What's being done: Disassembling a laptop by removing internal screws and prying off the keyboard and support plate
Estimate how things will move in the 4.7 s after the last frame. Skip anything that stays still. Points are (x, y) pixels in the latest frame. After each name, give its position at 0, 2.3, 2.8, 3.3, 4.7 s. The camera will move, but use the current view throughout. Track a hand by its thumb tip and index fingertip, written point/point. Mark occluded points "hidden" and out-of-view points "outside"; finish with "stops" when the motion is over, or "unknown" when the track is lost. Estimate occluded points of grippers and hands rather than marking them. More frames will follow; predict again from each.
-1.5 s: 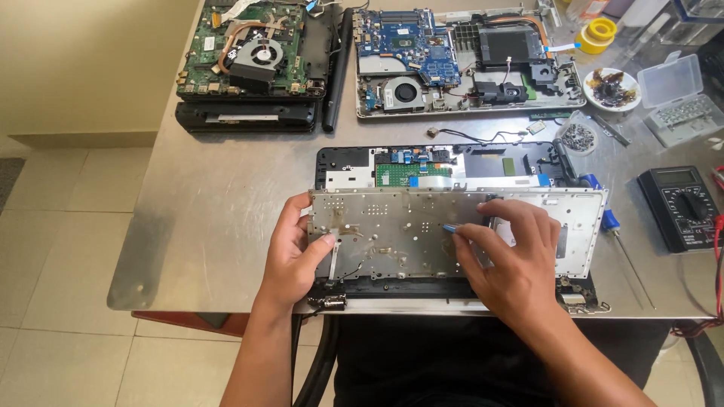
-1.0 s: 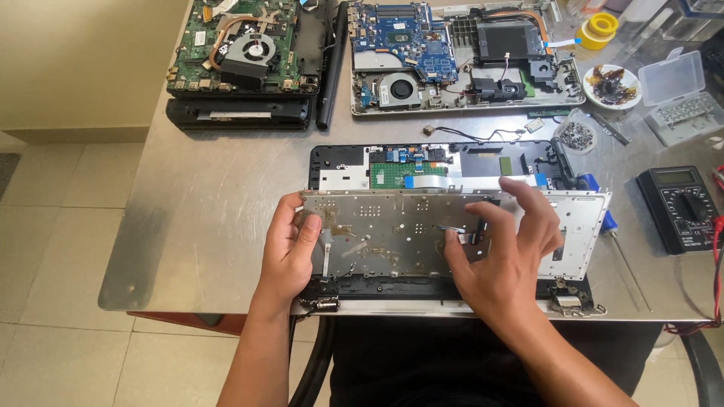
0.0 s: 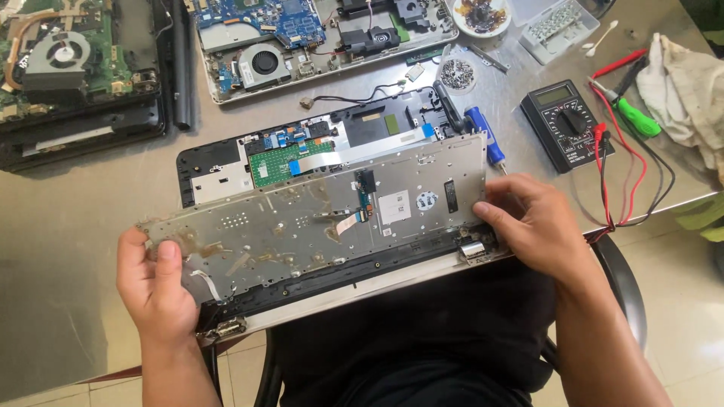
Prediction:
silver metal keyboard support plate: (328, 223) (40, 316) (35, 307) (34, 313) (34, 313)
left hand: (168, 246)/(162, 238) outside outside outside (345, 235)/(318, 197)

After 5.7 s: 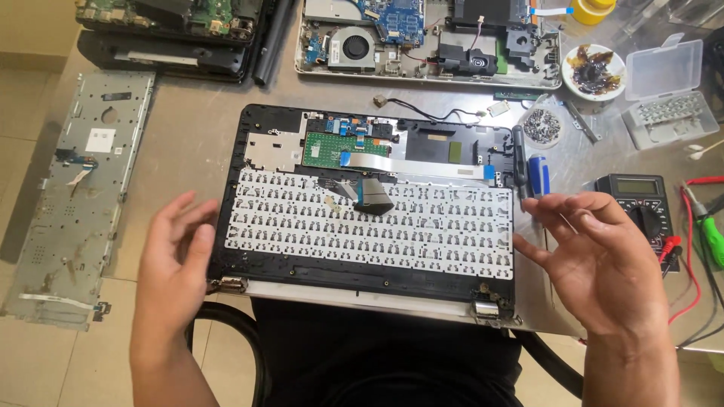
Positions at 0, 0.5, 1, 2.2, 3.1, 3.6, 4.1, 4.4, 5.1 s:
black laptop keyboard with silver back: (369, 224) (381, 228) (390, 213) (464, 205) (627, 234) (654, 251) (508, 226) (518, 219) (514, 252)
left hand: (204, 227)/(189, 195) (216, 241)/(210, 203) (201, 250)/(206, 205) (283, 250)/(269, 191) (481, 279)/(483, 247) (495, 269)/(549, 208) (514, 239)/(581, 196) (487, 240)/(561, 200) (426, 238)/(521, 210)
right hand: (580, 222)/(577, 211) (543, 224)/(539, 193) (545, 267)/(515, 231) (603, 215)/(619, 188) (634, 256)/(615, 214) (671, 251)/(689, 209) (528, 304)/(502, 276) (488, 342)/(474, 292) (516, 318)/(556, 241)

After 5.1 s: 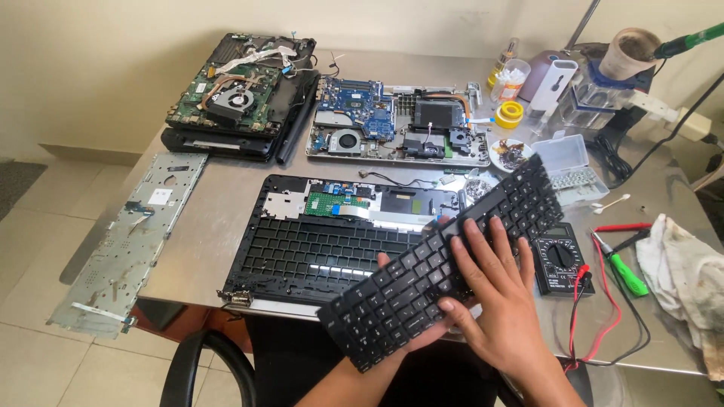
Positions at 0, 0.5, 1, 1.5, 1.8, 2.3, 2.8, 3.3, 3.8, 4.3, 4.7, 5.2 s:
black laptop keyboard with silver back: (443, 262) (454, 268) (459, 274) (477, 269) (483, 286) (481, 292) (426, 268) (444, 289) (438, 294) (450, 283) (402, 273) (447, 260)
left hand: (384, 256)/(451, 237) (406, 278)/(460, 233) (429, 299)/(463, 227) (486, 314)/(474, 234) (457, 292)/(463, 258) (453, 299)/(461, 278) (426, 305)/(420, 324) (426, 313)/(449, 329) (434, 314)/(470, 317) (353, 277)/(385, 251) (375, 270)/(397, 250) (385, 282)/(402, 253)
right hand: (441, 301)/(455, 241) (457, 306)/(463, 243) (490, 279)/(494, 231) (500, 304)/(484, 268) (511, 306)/(497, 283) (513, 298)/(504, 276) (588, 316)/(530, 286) (527, 310)/(540, 273) (509, 303)/(507, 272) (520, 325)/(501, 303) (498, 366)/(466, 318) (536, 298)/(514, 286)

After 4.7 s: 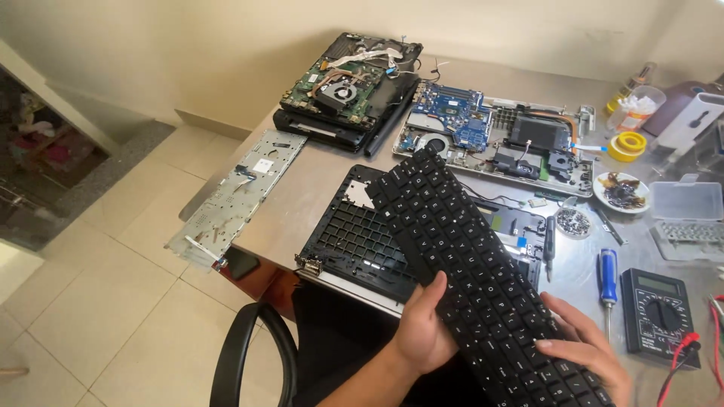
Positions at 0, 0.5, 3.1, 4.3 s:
black laptop keyboard with silver back: (475, 283) (522, 283) (274, 204) (279, 210)
black laptop top case with key grid: (428, 249) (428, 249) (428, 249) (431, 266)
left hand: (445, 274)/(471, 261) (454, 287)/(477, 264) (263, 274)/(263, 262) (308, 311)/(300, 289)
right hand: (566, 406)/(536, 348) (623, 353)/(597, 333) (549, 308)/(556, 293) (541, 370)/(545, 363)

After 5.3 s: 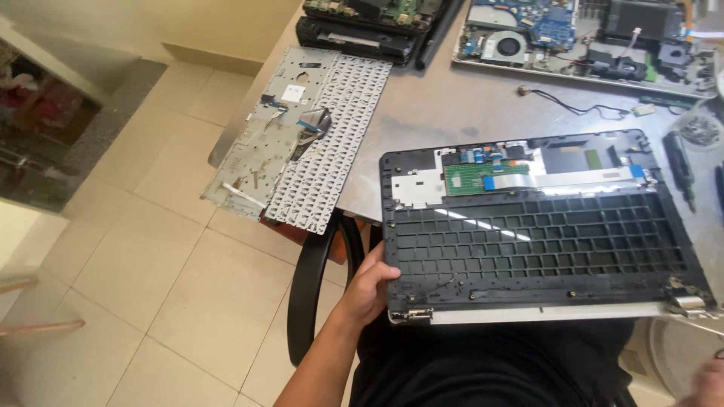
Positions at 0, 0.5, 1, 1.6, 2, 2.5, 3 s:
black laptop top case with key grid: (534, 224) (536, 227) (527, 245) (574, 245) (567, 225) (620, 226) (574, 214)
left hand: (397, 269)/(407, 239) (404, 253)/(413, 239) (362, 272)/(413, 243) (460, 264)/(461, 222) (504, 269)/(485, 229) (510, 273)/(536, 280) (503, 300)/(536, 289)

